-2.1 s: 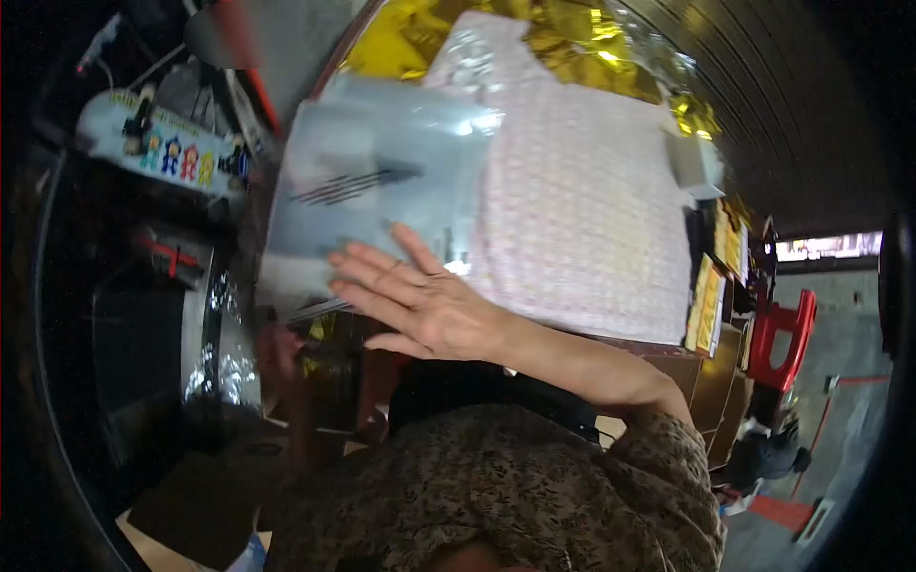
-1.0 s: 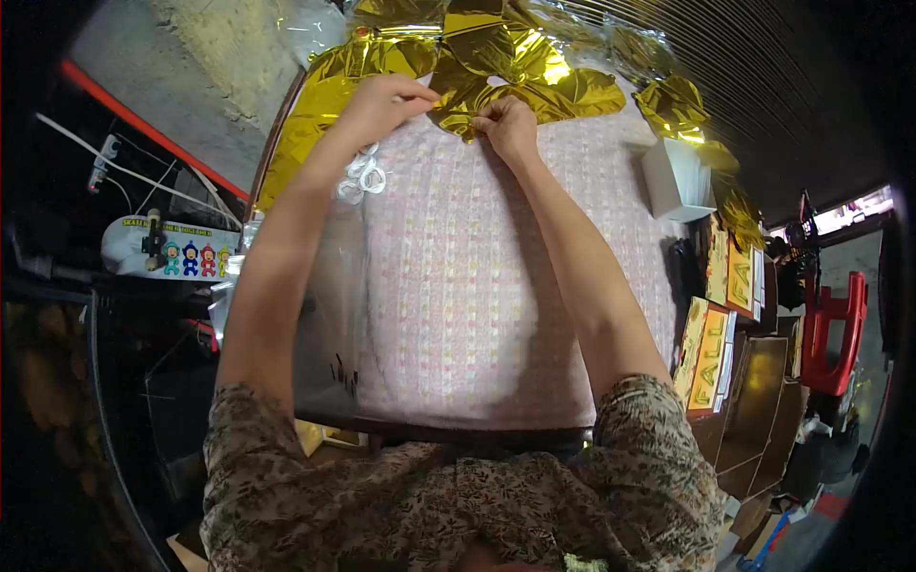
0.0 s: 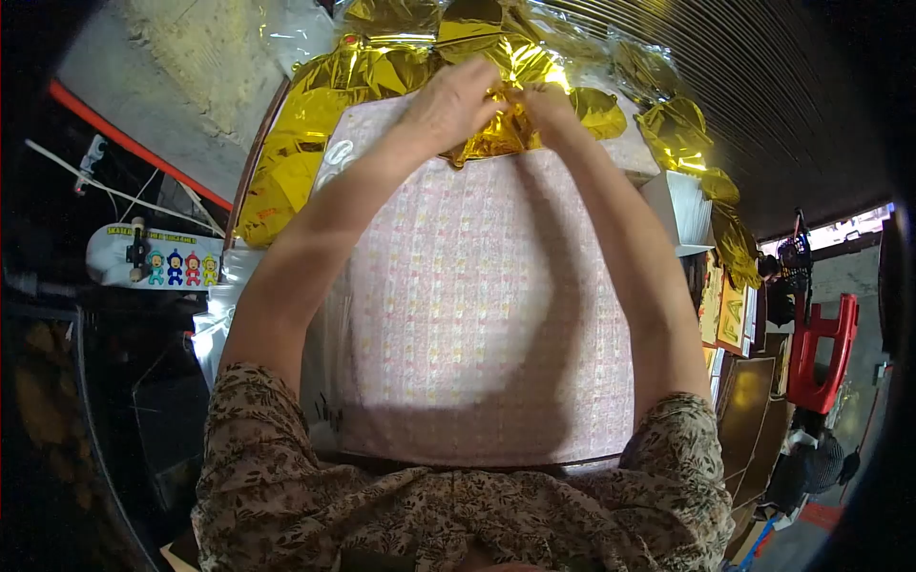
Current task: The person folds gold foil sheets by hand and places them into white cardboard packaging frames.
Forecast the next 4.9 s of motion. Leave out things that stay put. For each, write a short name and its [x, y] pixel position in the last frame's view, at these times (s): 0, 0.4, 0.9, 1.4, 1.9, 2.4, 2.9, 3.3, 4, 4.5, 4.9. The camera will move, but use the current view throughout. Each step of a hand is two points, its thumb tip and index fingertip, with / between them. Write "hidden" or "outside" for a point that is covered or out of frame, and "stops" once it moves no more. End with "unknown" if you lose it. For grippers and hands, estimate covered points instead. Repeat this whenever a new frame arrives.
gold foil letter A balloon: [515, 93] [551, 69] [707, 45] [551, 152] [530, 341] [509, 351] [477, 295] stops
long gold foil letter balloon: [296, 132] [296, 132] [296, 132] [296, 132] [296, 132] [296, 132] [296, 132] [303, 134] [292, 175] stops
left hand: [495, 97]/[483, 85] [528, 103]/[512, 67] [530, 68]/[498, 20] [430, 51]/[421, 53] [474, 326]/[461, 281] [466, 356]/[447, 293] [275, 276]/[276, 257] [265, 223]/[265, 204] [267, 173]/[266, 167] [258, 227]/[261, 213] [264, 178]/[266, 179]
right hand: [504, 86]/[513, 101] [573, 20]/[575, 19] unknown

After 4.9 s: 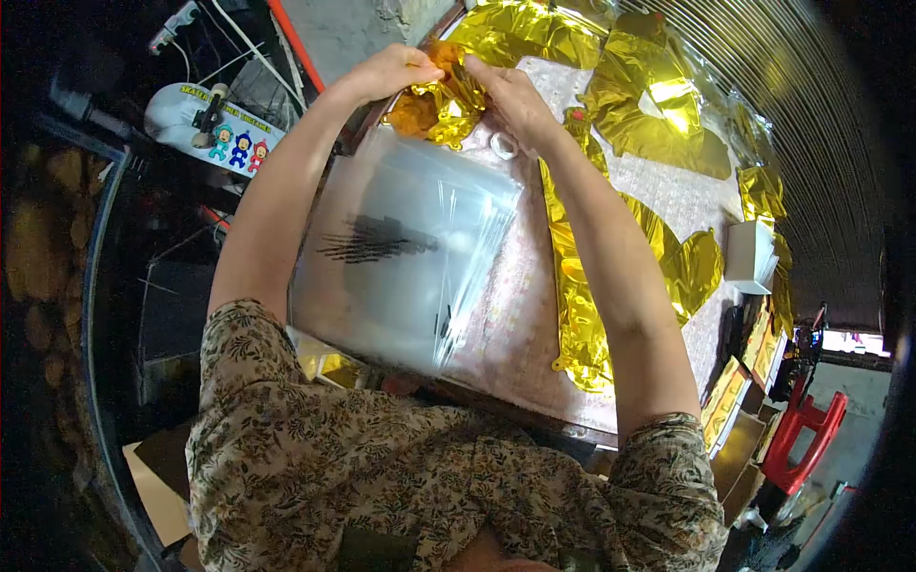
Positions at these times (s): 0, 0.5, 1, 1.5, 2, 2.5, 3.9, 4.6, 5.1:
gold foil letter A balloon: [644, 246] [644, 246] [644, 246] [625, 319] [582, 321] [656, 242] stops
long gold foil letter balloon: [447, 89] [479, 46] [670, 26] [754, 170] [632, 251] [624, 262] [595, 270] stops
left hand: [439, 76]/[434, 80] [469, 12]/[459, 3] [496, 74]/[491, 51] [601, 256]/[602, 213] [584, 262]/[589, 220] [583, 261]/[593, 222] [605, 297]/[620, 272] [785, 330]/[794, 320] [801, 295]/[803, 283]
right hand: [462, 67]/[459, 88] [488, 44]/[500, 57] [760, 9]/[751, 9] [770, 266]/[775, 247] [618, 371]/[626, 351] [625, 338]/[641, 300] [620, 342]/[642, 304] [793, 331]/[797, 321] [806, 323]/[812, 315]

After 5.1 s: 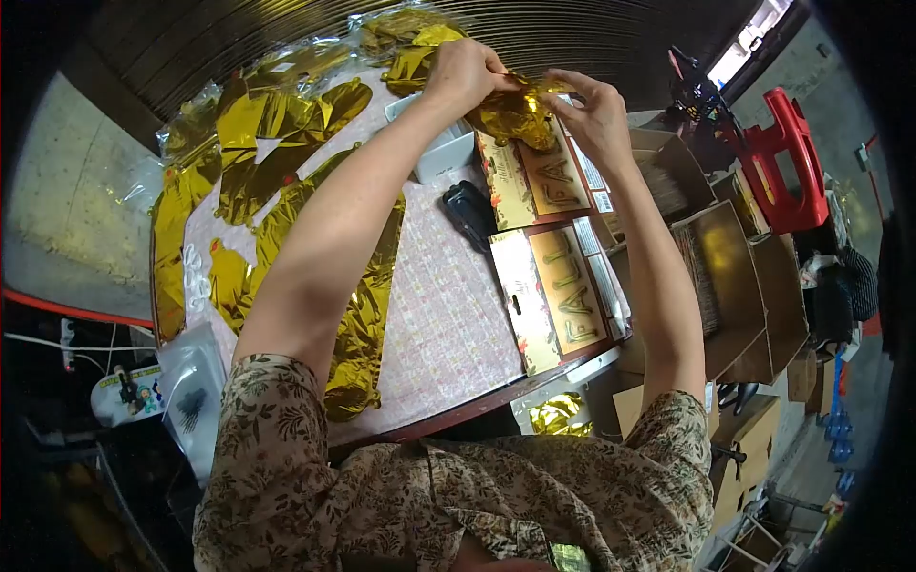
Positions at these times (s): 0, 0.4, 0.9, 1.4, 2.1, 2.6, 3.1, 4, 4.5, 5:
gold foil letter A balloon: [240, 279] [240, 279] [240, 279] [240, 279] [240, 279] [240, 279] [240, 279] [240, 279] [264, 340] [268, 303]
gold foil letter balloon with tab: [518, 107] [507, 63] [449, 145] [368, 223] [298, 303] [320, 304] [310, 303] [320, 314] [320, 314] [329, 305]
left hand: [511, 84]/[500, 72] [482, 41]/[461, 40] [365, 54]/[430, 60] unknown
right hand: [547, 97]/[553, 78] [554, 62]/[548, 55] [465, 268]/[432, 260] unknown

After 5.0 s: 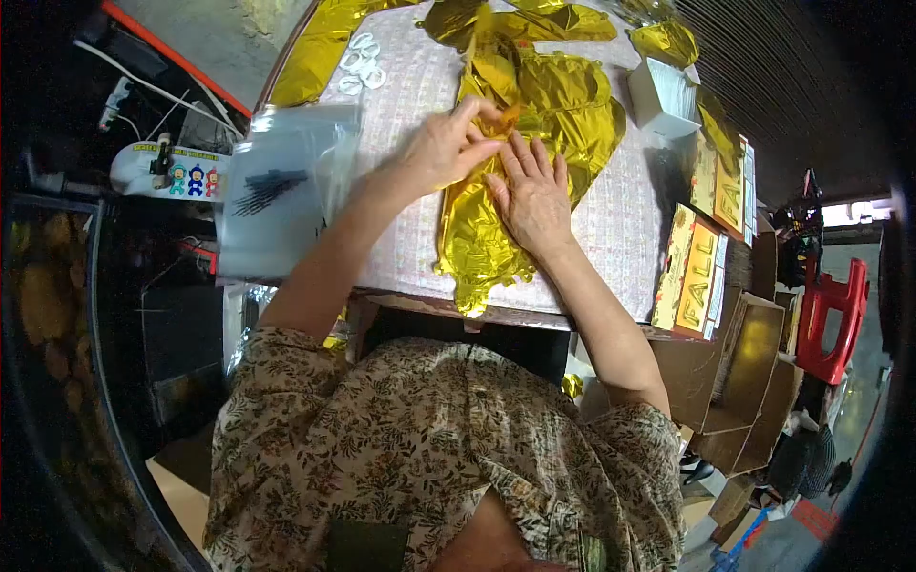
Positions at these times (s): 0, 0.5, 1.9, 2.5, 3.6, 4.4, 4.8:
gold foil letter A balloon: [494, 122] [496, 130] [510, 168] [510, 148] [510, 190] [517, 200] [518, 201]
gold foil letter balloon with tab: [522, 164] [517, 165] [513, 180] [517, 168] [514, 197] [512, 207] [511, 213]
left hand: [489, 144]/[486, 109] [464, 119]/[482, 105] [466, 126]/[479, 105] [457, 84]/[464, 50] [524, 113]/[525, 79] [523, 116]/[527, 98] [523, 115]/[526, 98]
right hand: [492, 178]/[507, 142] [492, 178]/[510, 148] [441, 264]/[409, 228] [463, 238]/[444, 192] [553, 138]/[561, 135] [567, 47]/[557, 37] [571, 119]/[558, 97]

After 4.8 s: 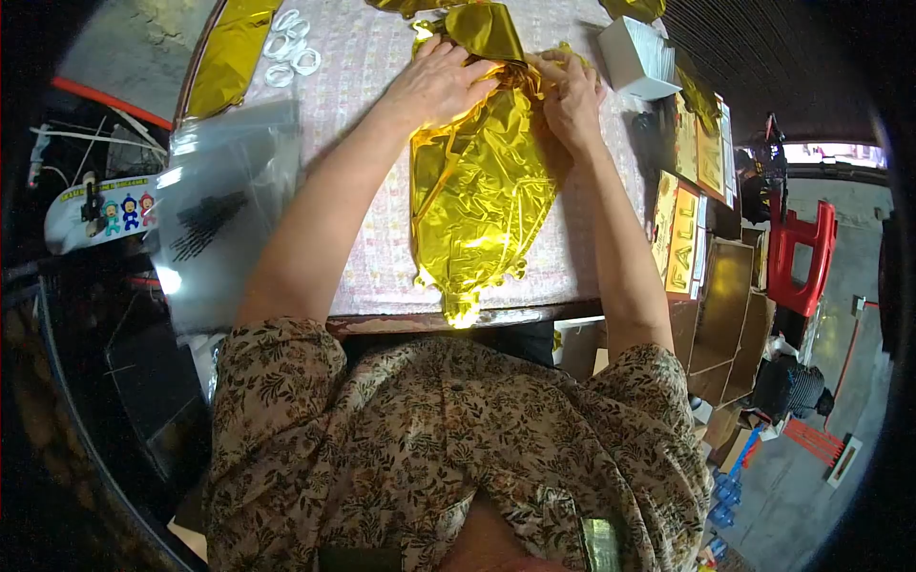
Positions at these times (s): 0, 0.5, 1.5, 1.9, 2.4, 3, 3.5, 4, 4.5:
left hand: [490, 85]/[490, 64] [491, 88]/[482, 71] [492, 87]/[466, 68] [441, 34]/[433, 22] [498, 60]/[503, 33] [497, 59]/[503, 33] [498, 58]/[502, 32] [501, 60]/[503, 34] [468, 69]/[490, 47]
right hand: [542, 85]/[527, 61] [544, 85]/[512, 61] [533, 92]/[505, 62] [537, 86]/[506, 63] [524, 86]/[503, 66] [488, 158]/[462, 128] [451, 312]/[421, 269] [574, 104]/[592, 111] [566, 107]/[578, 80]

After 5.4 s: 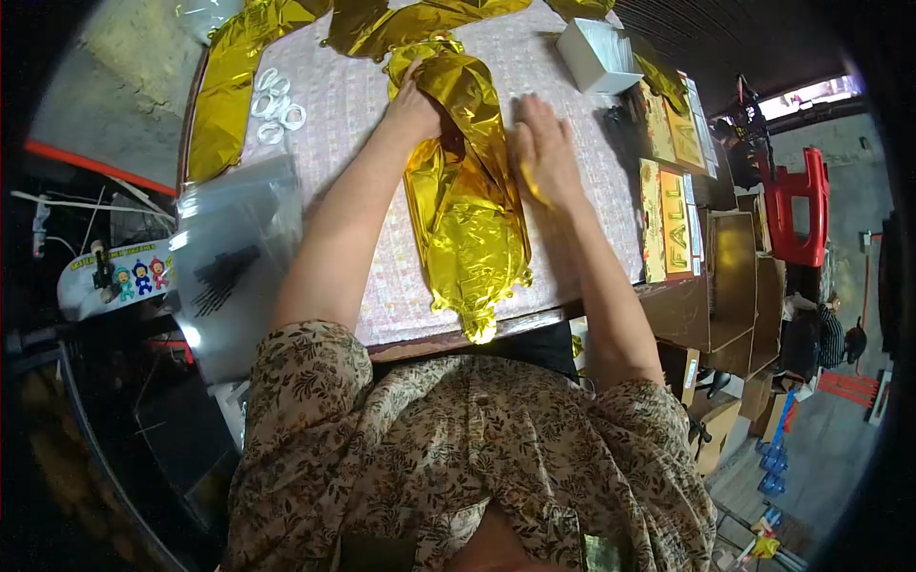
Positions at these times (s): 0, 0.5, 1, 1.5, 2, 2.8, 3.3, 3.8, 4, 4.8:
gold foil letter A balloon: [465, 193] [452, 199] [448, 191] [443, 204] [443, 202] [445, 211] [452, 203] [453, 205] [454, 205] [450, 195]
gold foil letter balloon with tab: [469, 217] [458, 224] [454, 220] [451, 232] [450, 230] [453, 234] [455, 230] [457, 231] [457, 232] [455, 223]
left hand: [460, 106]/[471, 66] [462, 85]/[471, 65] [439, 26]/[444, 19] [477, 83]/[459, 65] [478, 81]/[458, 63] [488, 97]/[458, 66] [484, 96]/[458, 64] [482, 95]/[462, 71] [488, 90]/[464, 67] [472, 120]/[485, 89]
right hand: [522, 124]/[532, 96] [452, 134]/[476, 99] stops

